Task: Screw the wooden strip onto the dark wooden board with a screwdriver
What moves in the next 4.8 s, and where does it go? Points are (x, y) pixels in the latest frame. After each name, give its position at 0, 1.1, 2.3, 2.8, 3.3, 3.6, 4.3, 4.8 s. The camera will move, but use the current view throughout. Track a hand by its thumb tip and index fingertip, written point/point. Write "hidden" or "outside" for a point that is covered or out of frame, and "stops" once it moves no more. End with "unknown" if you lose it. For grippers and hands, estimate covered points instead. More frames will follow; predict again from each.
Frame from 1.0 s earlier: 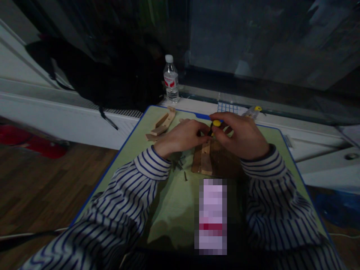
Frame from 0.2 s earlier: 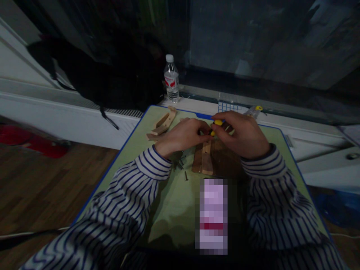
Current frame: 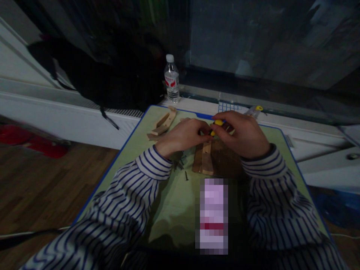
yellow and black screwdriver: (215, 129) (214, 128) (215, 128) (214, 128) (214, 128) (214, 129) (215, 127) (212, 122)
left hand: (211, 137)/(211, 135) (210, 136)/(211, 135) (211, 136)/(211, 135) (210, 136)/(210, 134) (210, 136)/(211, 135) (206, 137)/(207, 136) (210, 181)/(213, 170) (203, 178)/(210, 176)

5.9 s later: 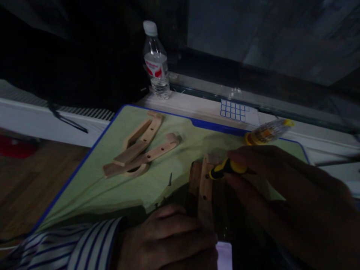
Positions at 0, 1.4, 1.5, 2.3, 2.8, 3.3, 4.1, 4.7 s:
yellow and black screwdriver: (223, 169) (224, 167) (224, 167) (221, 167) (219, 159) (224, 164) stops
left hand: outside/(214, 265) outside/(219, 269) outside/(219, 268) (198, 171)/(202, 167) (221, 170)/(213, 162) (223, 171)/(216, 166) (226, 176)/(213, 164) (223, 174)/(213, 165)
right hand: (248, 183)/(227, 172) (247, 178)/(225, 167) (245, 178)/(225, 164) (231, 175)/(217, 145) (228, 167)/(215, 145) (240, 173)/(226, 139) (231, 172)/(219, 154) (234, 178)/(220, 151)

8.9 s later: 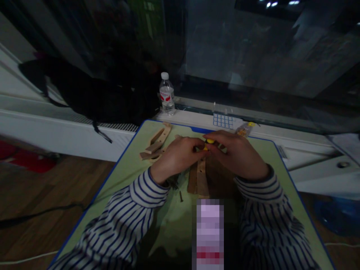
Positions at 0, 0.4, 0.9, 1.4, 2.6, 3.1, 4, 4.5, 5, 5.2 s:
right hand: (210, 146)/(202, 139) (208, 146)/(204, 138) (211, 147)/(203, 138) (208, 146)/(207, 138) (210, 145)/(208, 139) (209, 146)/(206, 136) (208, 145)/(210, 140) (206, 146)/(213, 141) (208, 147)/(208, 137) (212, 146)/(206, 137)

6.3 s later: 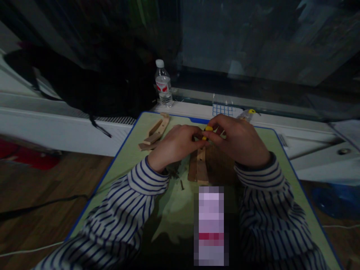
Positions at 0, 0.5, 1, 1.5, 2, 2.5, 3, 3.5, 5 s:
right hand: (206, 133)/(209, 129) (210, 134)/(204, 123) (210, 133)/(204, 126) (207, 133)/(208, 127) (208, 135)/(202, 123) (209, 133)/(203, 127) (205, 134)/(205, 128) (209, 136)/(200, 125) (209, 135)/(201, 126)

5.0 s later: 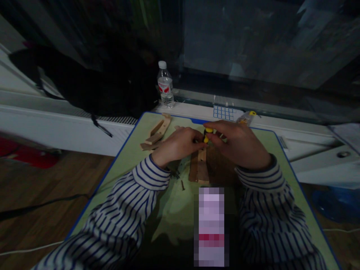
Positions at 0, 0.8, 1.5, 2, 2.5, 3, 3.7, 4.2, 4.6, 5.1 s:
left hand: (205, 145)/(205, 145) (206, 145)/(205, 144) (204, 146)/(205, 146) (207, 146)/(205, 145) (206, 146)/(206, 146) (205, 147)/(205, 147) (205, 146)/(204, 146) (200, 145)/(200, 144) (200, 158)/(202, 134) (201, 159)/(204, 132)

